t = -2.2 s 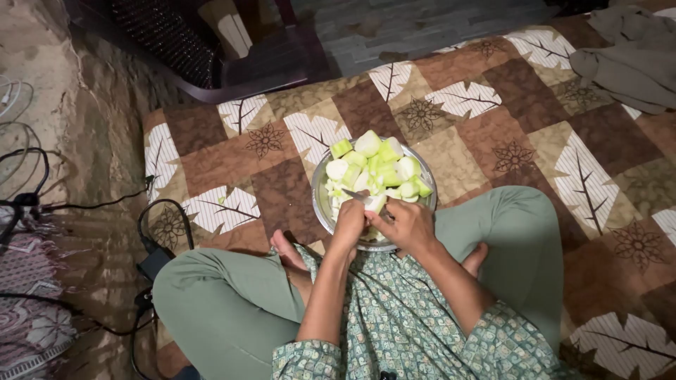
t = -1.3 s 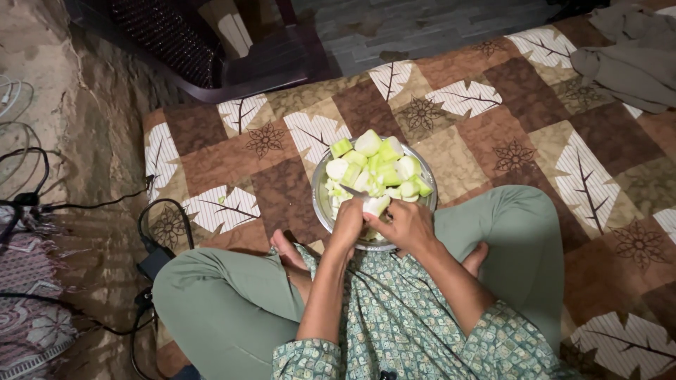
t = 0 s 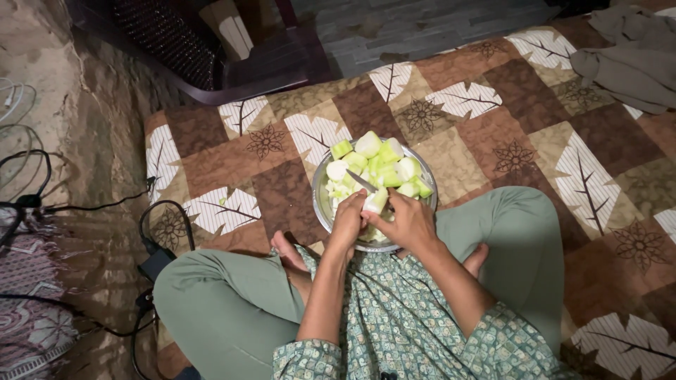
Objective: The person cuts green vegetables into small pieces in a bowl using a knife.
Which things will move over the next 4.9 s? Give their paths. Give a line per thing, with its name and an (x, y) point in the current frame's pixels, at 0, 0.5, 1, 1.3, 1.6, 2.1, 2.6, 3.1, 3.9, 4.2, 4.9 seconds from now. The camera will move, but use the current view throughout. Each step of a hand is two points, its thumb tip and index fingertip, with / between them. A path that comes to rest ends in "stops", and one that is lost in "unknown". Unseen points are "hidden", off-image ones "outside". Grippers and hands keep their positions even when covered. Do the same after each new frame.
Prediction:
small knife with black handle: (373, 190) (364, 201) (368, 189) (377, 192) (386, 184) (385, 185) (376, 190) (372, 192) (363, 205) (362, 205) (371, 188)
right hand: (364, 215)/(387, 191) (366, 215)/(380, 209) (367, 211)/(384, 191) (370, 210)/(378, 197) (372, 214)/(375, 195) (373, 209)/(376, 202) (362, 221)/(387, 206) (361, 220)/(380, 203) (365, 211)/(372, 219) (363, 212)/(374, 220) (359, 217)/(380, 203)

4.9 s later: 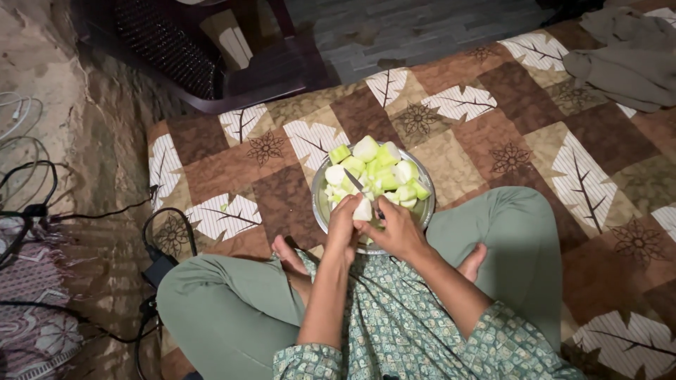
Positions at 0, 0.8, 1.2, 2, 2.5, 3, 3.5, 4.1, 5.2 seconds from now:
small knife with black handle: (367, 194) (358, 209) (355, 215) (366, 196) (362, 201) (351, 203) (357, 201) (349, 207) (362, 201)
left hand: (358, 195)/(364, 200) (357, 194)/(364, 193) (354, 194)/(361, 197) (357, 198)/(360, 204) (357, 201)/(364, 195) (351, 201)/(362, 198) (330, 196)/(365, 191) (344, 196)/(359, 207) (369, 203)/(372, 197)
right hand: (356, 224)/(376, 210) (360, 218)/(363, 217) (356, 219)/(364, 230) (357, 227)/(374, 203) (357, 222)/(371, 204) (357, 222)/(367, 208) (360, 220)/(371, 207) (358, 223)/(367, 229) (372, 211)/(381, 217)

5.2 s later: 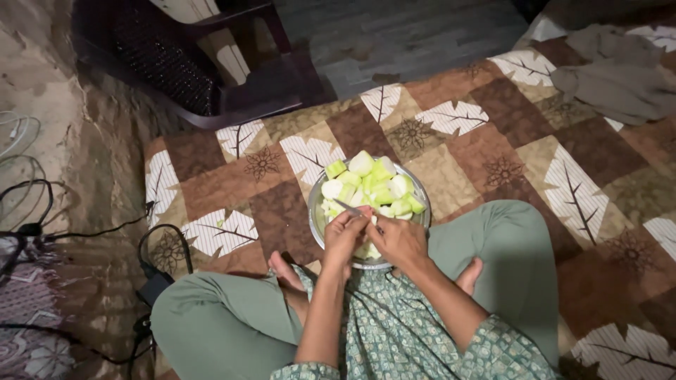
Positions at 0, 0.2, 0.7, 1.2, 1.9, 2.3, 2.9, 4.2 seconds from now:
left hand: (365, 216)/(369, 210) (367, 214)/(367, 209) (359, 222)/(359, 209) (357, 220)/(358, 211) (355, 220)/(358, 211) (358, 221)/(359, 210) (353, 218)/(355, 209) (357, 218)/(361, 214)
right hand: (369, 224)/(378, 229) (368, 226)/(375, 223) (368, 218)/(380, 226) (365, 221)/(373, 224) (367, 218)/(371, 228) (369, 214)/(369, 222) (368, 215)/(377, 239) (362, 220)/(366, 222)

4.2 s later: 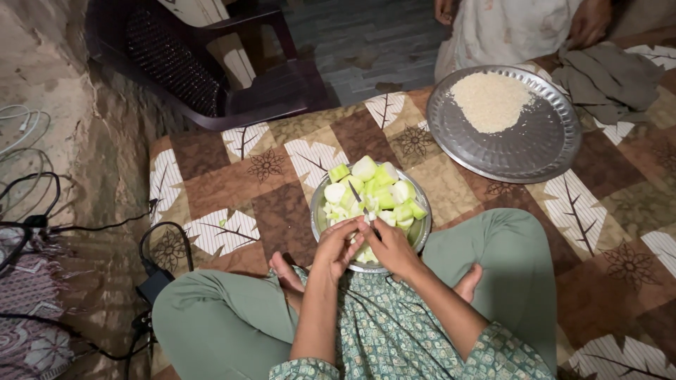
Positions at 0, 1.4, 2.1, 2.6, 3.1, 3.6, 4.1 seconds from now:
left hand: (357, 222)/(361, 218) (353, 218)/(359, 214) (357, 221)/(361, 216) (355, 222)/(359, 216) (334, 218)/(339, 205) (352, 216)/(354, 212) (354, 222)/(359, 217)
right hand: (362, 224)/(366, 227) (363, 225)/(376, 228) (365, 223)/(365, 222) (365, 221)/(365, 232) (383, 209)/(396, 219) (360, 227)/(383, 223) (364, 221)/(365, 227)

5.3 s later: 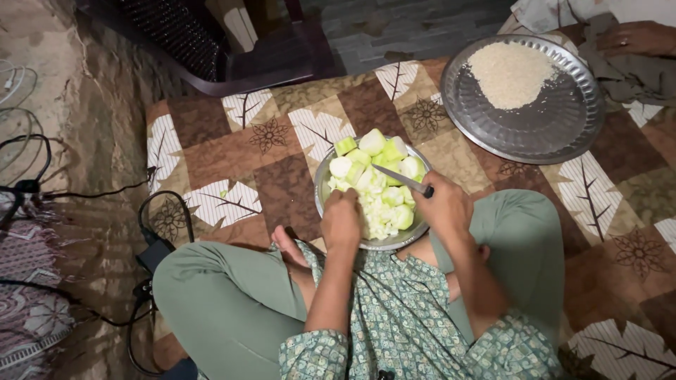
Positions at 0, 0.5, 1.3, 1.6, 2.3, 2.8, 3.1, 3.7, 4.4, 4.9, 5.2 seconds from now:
small knife with black handle: (405, 180) (406, 186) (401, 190) (403, 188) (400, 207) (421, 198) (418, 180) (394, 182) (384, 197) (377, 211) (371, 206)
left hand: (355, 204)/(354, 198) (390, 219)/(385, 203) (392, 230)/(372, 206) (395, 229)/(373, 205) (384, 214)/(358, 189) (390, 223)/(364, 188) (387, 210)/(361, 185) (366, 190)/(376, 190) (388, 209)/(376, 179) (356, 175)/(368, 172) (352, 175)/(366, 175)
right hand: (414, 190)/(424, 185) (416, 196)/(423, 190) (416, 197)/(422, 192) (417, 196)/(424, 190) (420, 212)/(418, 205) (432, 203)/(424, 197) (437, 190)/(433, 182) (384, 215)/(408, 198) (380, 223)/(393, 208) (367, 219)/(382, 221) (366, 214)/(385, 226)

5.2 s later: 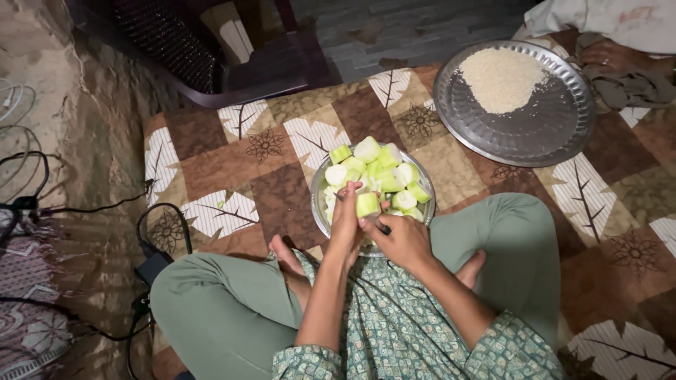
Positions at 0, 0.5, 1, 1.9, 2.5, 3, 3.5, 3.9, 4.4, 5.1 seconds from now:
small knife with black handle: (367, 214) hidden hidden (378, 193) (368, 209) (379, 194) (365, 207) (377, 190) (369, 202) (379, 191)
left hand: (347, 185)/(361, 184) (343, 186)/(358, 186) (358, 191)/(353, 191) (357, 193)/(371, 199) (356, 196)/(364, 194) (359, 196)/(371, 197) (355, 199)/(366, 195) (358, 196)/(369, 196) (363, 199)/(375, 196) (342, 187)/(376, 200)
right hand: (362, 223)/(381, 234) (367, 213)/(377, 236) (374, 209)/(388, 234) (362, 229)/(379, 208) (363, 223)/(374, 212) (363, 223)/(378, 205) (365, 221)/(379, 220) (361, 223)/(376, 198) (367, 220)/(378, 217) (367, 222)/(393, 193)

